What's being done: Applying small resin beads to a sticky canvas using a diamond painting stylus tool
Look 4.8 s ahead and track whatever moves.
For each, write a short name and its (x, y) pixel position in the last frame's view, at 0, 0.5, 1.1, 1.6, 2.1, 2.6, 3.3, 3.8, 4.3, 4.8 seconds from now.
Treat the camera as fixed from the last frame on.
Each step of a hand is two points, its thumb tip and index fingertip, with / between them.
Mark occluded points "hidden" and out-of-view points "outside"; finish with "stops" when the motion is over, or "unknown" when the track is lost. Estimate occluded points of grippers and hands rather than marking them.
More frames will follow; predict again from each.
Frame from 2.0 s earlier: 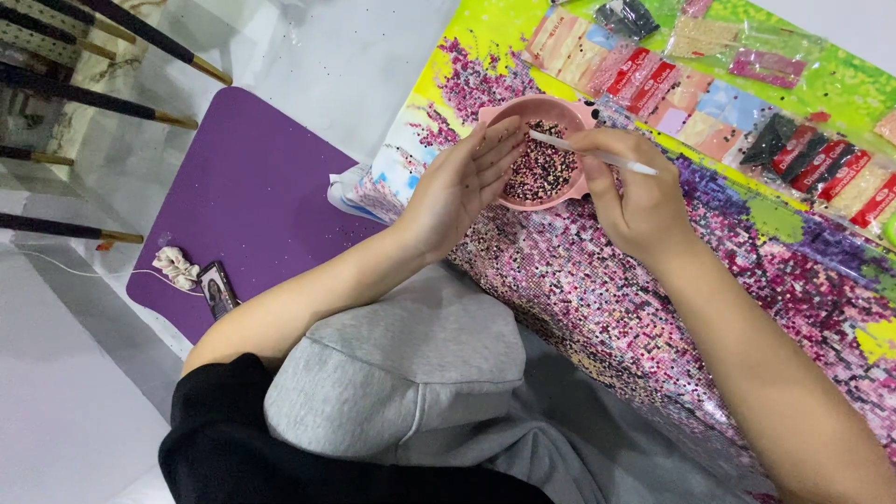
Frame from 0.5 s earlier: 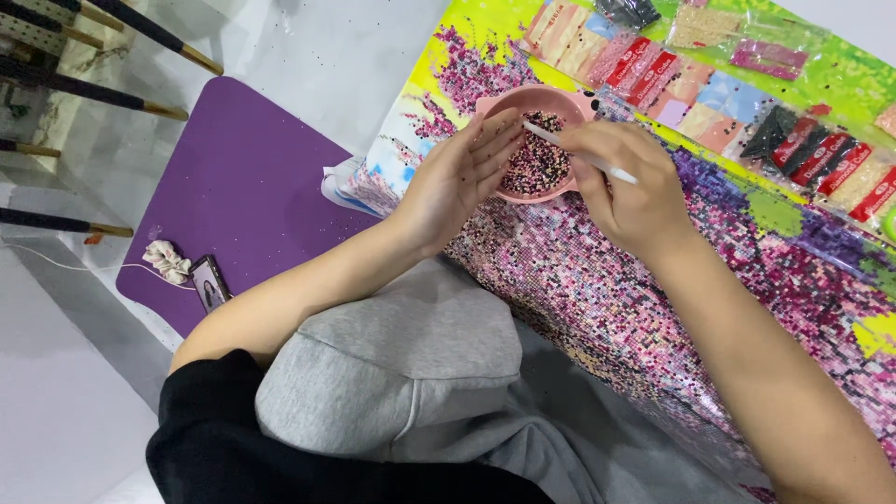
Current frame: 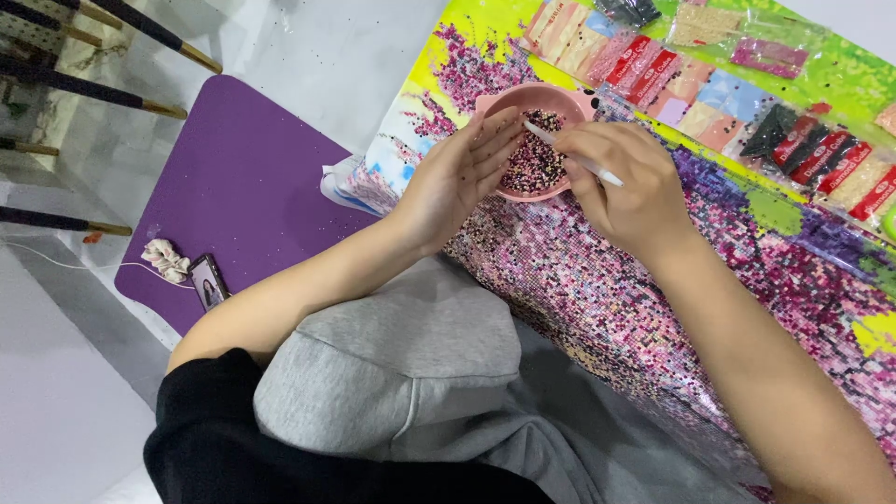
right hand: (564, 160)/(559, 140) (563, 161)/(554, 140) (561, 165)/(554, 142) (564, 163)/(556, 140) (562, 157)/(559, 139) (562, 160)/(557, 141) (558, 167)/(556, 145) (574, 149)/(569, 129) (561, 158)/(561, 140) (565, 178)/(559, 153)

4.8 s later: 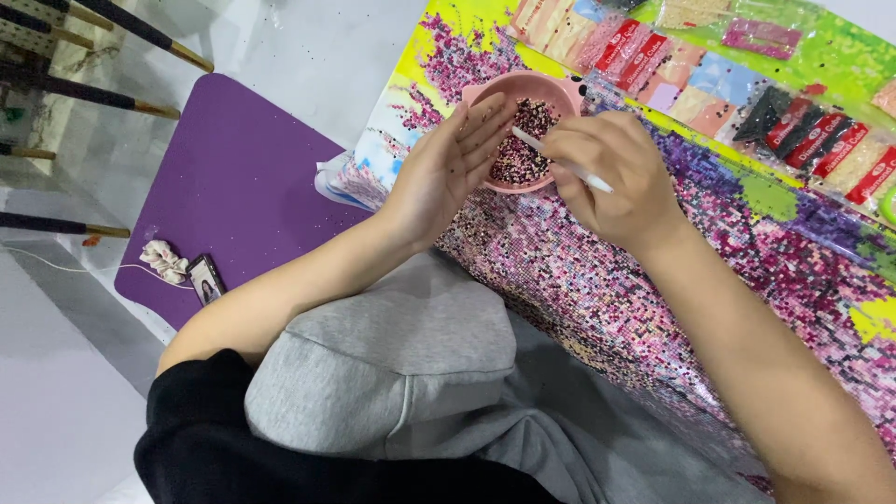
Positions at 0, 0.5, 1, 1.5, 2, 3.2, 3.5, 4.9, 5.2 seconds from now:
white stylus pen: (561, 160) (559, 150) (554, 164) (572, 152) (567, 144) (549, 168) (556, 158) (567, 165) (554, 184)
right hand: (554, 168)/(547, 143) (551, 157)/(551, 139) (547, 175)/(542, 150) (562, 160)/(555, 140) (558, 152)/(553, 132) (543, 179)/(536, 157) (546, 169)/(539, 142) (555, 174)/(552, 155) (547, 193)/(536, 172)

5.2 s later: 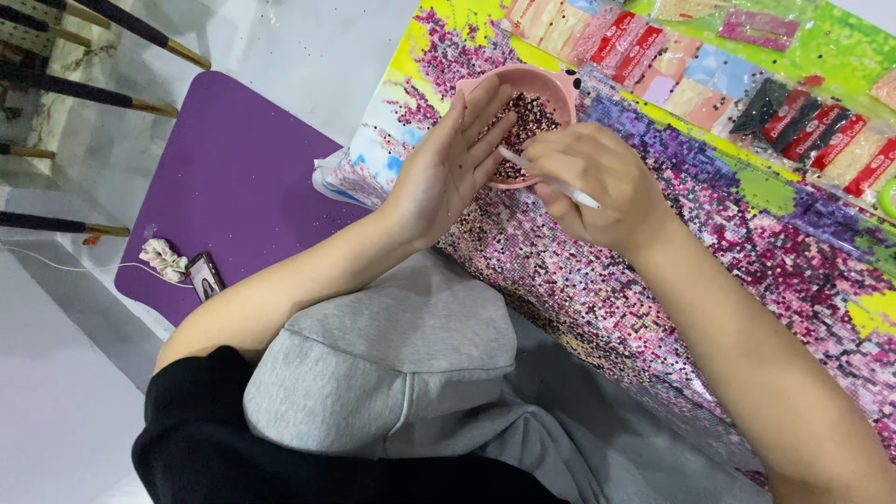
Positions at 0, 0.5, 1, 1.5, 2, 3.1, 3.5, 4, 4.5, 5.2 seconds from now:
white stylus pen: (549, 178) (546, 172) (545, 175) (542, 182) (545, 175) (553, 163) (548, 172) (538, 178) (519, 188) (517, 170)
left hand: (456, 99)/(496, 76) (456, 96)/(489, 63) (454, 93)/(484, 58) (441, 90)/(473, 55) (439, 90)/(472, 52) (443, 93)/(482, 59) (467, 104)/(482, 66) (466, 98)/(487, 71) (465, 99)/(500, 77) (476, 102)/(499, 76)
right hand: (541, 188)/(531, 166) (539, 179)/(533, 161) (539, 182)/(528, 162) (540, 187)/(527, 168) (540, 181)/(531, 163) (542, 179)/(538, 153) (534, 180)/(531, 161) (523, 183)/(528, 169) (513, 197)/(509, 186) (516, 175)/(509, 164)

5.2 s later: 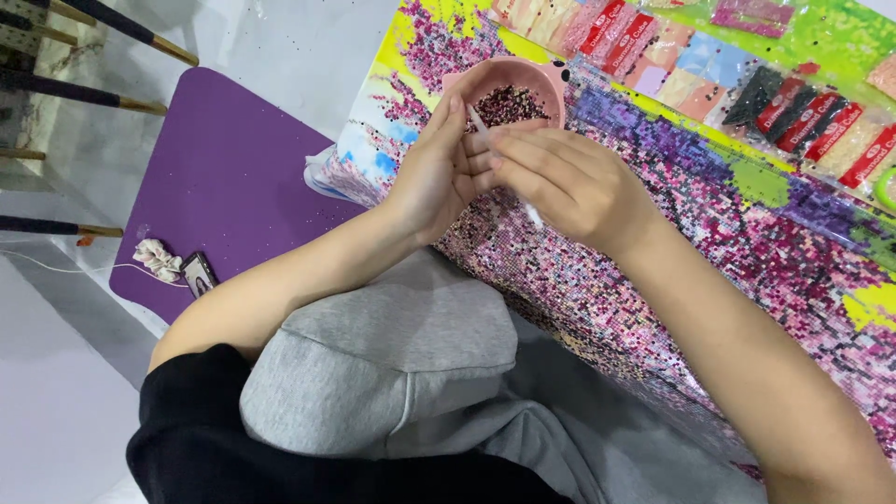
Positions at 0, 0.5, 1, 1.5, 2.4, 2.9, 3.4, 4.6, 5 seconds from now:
white stylus pen: (504, 167) (510, 162) (510, 167) (518, 162) (507, 170) (493, 192) (488, 189) (552, 135) (552, 134)
left hand: (462, 97)/(486, 69) (463, 100)/(487, 71) (463, 98)/(491, 73) (358, 49)/outside (365, 31)/outside (371, 27)/outside (369, 30)/outside (442, 155)/(429, 91) (438, 157)/(436, 99)
right hand: (503, 173)/(496, 161) (500, 171)/(499, 158) (506, 178)/(500, 165) (515, 184)/(509, 169) (519, 192)/(502, 180) (501, 247)/(491, 206) (497, 252)/(488, 205) (553, 160)/(543, 140) (552, 159)/(542, 140)

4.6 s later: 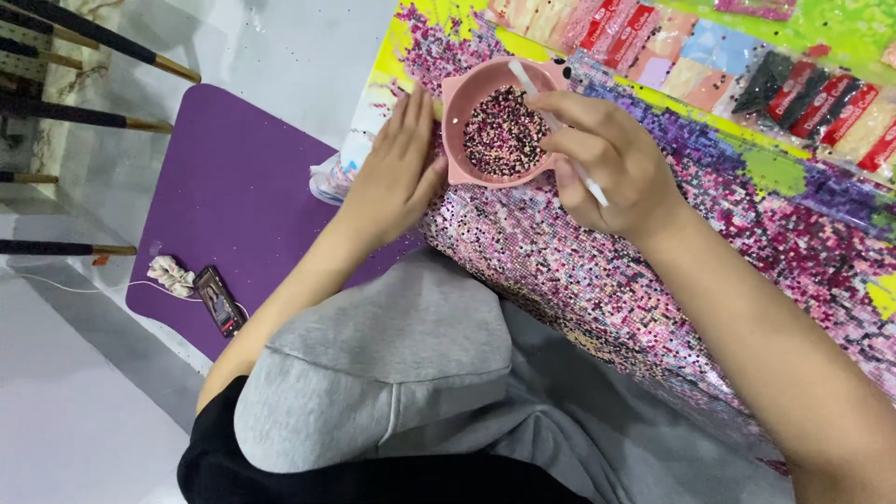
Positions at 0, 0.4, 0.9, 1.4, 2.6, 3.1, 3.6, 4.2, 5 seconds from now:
left hand: (447, 158)/(431, 95) (443, 160)/(438, 103) (448, 164)/(446, 104) (455, 153)/(449, 90) (472, 96)/(454, 29) (485, 83)/(470, 15) (485, 85)/(475, 18) (492, 87)/(480, 16) (481, 76)/(471, 12)

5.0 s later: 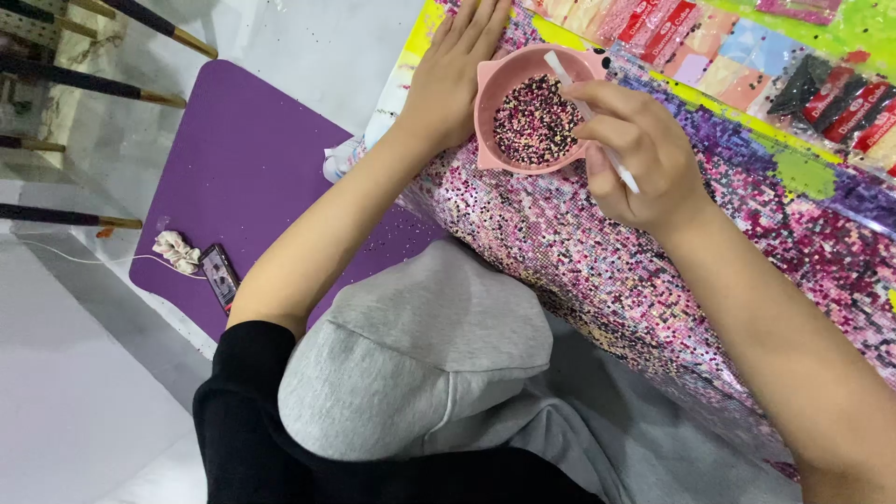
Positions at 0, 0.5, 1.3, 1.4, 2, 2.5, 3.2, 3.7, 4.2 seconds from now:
left hand: (513, 64)/outside (509, 64)/outside (486, 114)/(485, 54) (484, 111)/(484, 54) (413, 68)/(479, 47) (457, 94)/(511, 80) stops
right hand: (593, 145)/(583, 128) (596, 142)/(583, 126) (600, 138)/(589, 124) (601, 138)/(589, 122) (618, 142)/(593, 103) (604, 139)/(587, 121) (601, 145)/(581, 131) (597, 149)/(580, 133) (596, 153)/(577, 135)

